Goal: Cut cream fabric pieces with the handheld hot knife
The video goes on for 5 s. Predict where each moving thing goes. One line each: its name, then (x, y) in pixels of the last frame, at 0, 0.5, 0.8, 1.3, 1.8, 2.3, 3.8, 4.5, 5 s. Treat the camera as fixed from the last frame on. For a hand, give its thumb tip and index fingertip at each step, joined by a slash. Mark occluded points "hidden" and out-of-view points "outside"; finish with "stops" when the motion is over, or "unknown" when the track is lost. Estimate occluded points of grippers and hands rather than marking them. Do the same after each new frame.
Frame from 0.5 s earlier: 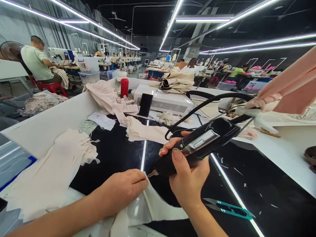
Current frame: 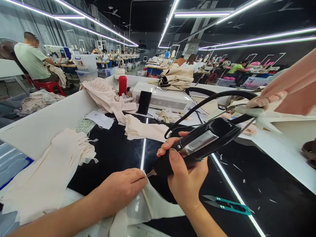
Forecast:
black handheld hot knife: (200, 145) (208, 153) (209, 152) (207, 154) (223, 164) (209, 162) (248, 183) (223, 170) (233, 151)
cream fabric piece: (141, 207) (139, 208) (139, 206) (138, 206) (145, 207) (144, 208) (146, 198) (144, 196) (161, 201)
left hand: (139, 182)/(146, 185) (140, 183)/(146, 185) (140, 183)/(144, 186) (140, 183)/(145, 183) (149, 195)/(152, 197) (147, 199)/(151, 197) (149, 208)/(161, 207) (155, 208)/(161, 207) (156, 190)/(151, 190)
right hand: (167, 146)/(180, 136) (173, 152)/(187, 142) (175, 152)/(188, 143) (173, 153)/(187, 145) (184, 161)/(201, 153) (175, 160)/(189, 154) (199, 177)/(218, 166) (182, 168)/(199, 156) (210, 171)/(242, 161)

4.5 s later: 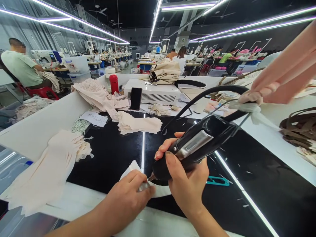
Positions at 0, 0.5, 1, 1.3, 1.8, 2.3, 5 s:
black handheld hot knife: (196, 146) (215, 132) (231, 125) stops
cream fabric piece: (138, 181) (155, 185) (141, 149) (145, 122) (138, 123) stops
cream fabric piece: (45, 171) (45, 171) (45, 171) (45, 171) (45, 171) (45, 171) (116, 171)
left hand: (148, 190)/(154, 189) (151, 176)/(146, 177) (142, 123)/(142, 125) (136, 110)/(133, 108) (129, 116)/(127, 114) (77, 133)/(74, 129) (127, 147)/(127, 154)
right hand: (162, 149)/(176, 137) (191, 151)/(217, 139) (144, 153)/(140, 155) (155, 119)/(152, 121) (151, 118)/(148, 117) (137, 131)/(135, 132) (120, 182)/(131, 180)

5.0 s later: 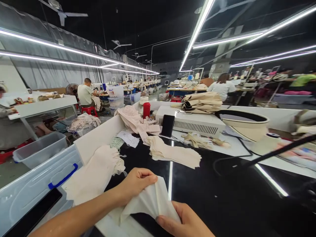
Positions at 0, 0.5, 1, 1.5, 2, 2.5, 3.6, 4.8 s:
black handheld hot knife: outside outside outside outside (315, 200) (315, 215) hidden outside
cream fabric piece: (151, 201) (154, 194) (167, 206) (172, 212) (175, 226) (174, 224) (170, 218) (169, 215)
left hand: (161, 178)/(158, 187) (174, 190)/(174, 189) (176, 236)/(178, 226) outside outside outside outside outside
right hand: (151, 217)/(164, 223) (183, 196)/(177, 199) (205, 205)/(178, 185) (253, 233)/(226, 211) (262, 192)/(296, 177) (245, 194)/(281, 196) outside/(304, 220) outside/(293, 221)

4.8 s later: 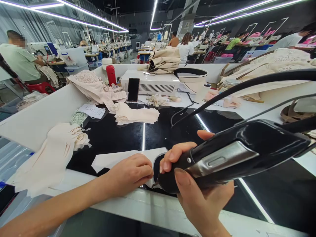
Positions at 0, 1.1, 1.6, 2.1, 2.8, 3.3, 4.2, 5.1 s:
black handheld hot knife: (227, 157) (225, 158) (224, 158) (224, 156) (222, 156) (215, 154) (225, 125) (211, 126)
cream fabric piece: (128, 162) (129, 163) (128, 163) (128, 163) (128, 162) (128, 162) (126, 171) (124, 170)
left hand: (153, 176)/(153, 178) (148, 191)/(151, 181) (146, 189)/(149, 182) (146, 189)/(150, 182) (146, 188)/(150, 182) (146, 188)/(151, 181) (155, 173)/(159, 173) (159, 170)/(161, 164)
right hand: (176, 162)/(200, 135) (175, 159)/(200, 134) (177, 159)/(200, 133) (174, 157)/(198, 133) (172, 156)/(195, 132) (169, 155)/(191, 133) (190, 126)/(209, 125) (180, 127)/(201, 121)

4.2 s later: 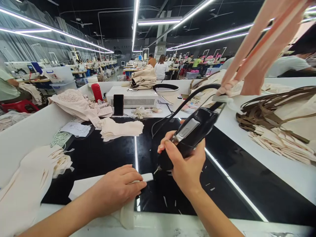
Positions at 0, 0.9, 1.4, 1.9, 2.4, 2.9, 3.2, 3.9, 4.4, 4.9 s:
black handheld hot knife: (189, 134) (180, 136) (179, 135) (180, 135) (184, 136) (182, 138) (183, 139) (186, 137) (172, 135) (178, 135)
left hand: (141, 188)/(146, 187) (146, 184)/(148, 177) (145, 183)/(147, 177) (145, 183)/(147, 177) (145, 183)/(147, 177) (140, 179)/(146, 174) (132, 179)/(141, 180) stops
right hand: (163, 137)/(177, 135) (156, 139)/(171, 132) (156, 139)/(169, 136) (155, 139)/(168, 136) (159, 139)/(171, 136) (158, 142)/(169, 139) (157, 144)/(172, 140) (159, 140)/(174, 133) (147, 140)/(161, 133) (154, 139)/(167, 131)

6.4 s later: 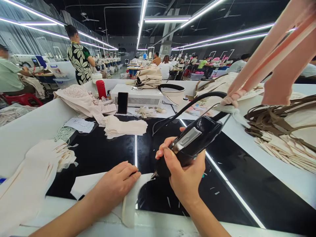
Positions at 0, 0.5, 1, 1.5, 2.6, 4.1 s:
black handheld hot knife: (190, 143) (196, 149) (198, 159) (198, 162) (183, 145) (175, 142)
cream fabric piece: (116, 190) (115, 182) (115, 173) (115, 173) stops
left hand: (131, 178)/(140, 176) (120, 189)/(135, 189) (121, 181)/(134, 180) (143, 218)/(143, 182) (145, 228)/(145, 186) (145, 227)/(145, 186)
right hand: (162, 146)/(177, 138) (164, 150)/(182, 147) (161, 158)/(181, 153) (158, 164)/(179, 154) (153, 148)/(171, 142) (148, 144)/(164, 140)

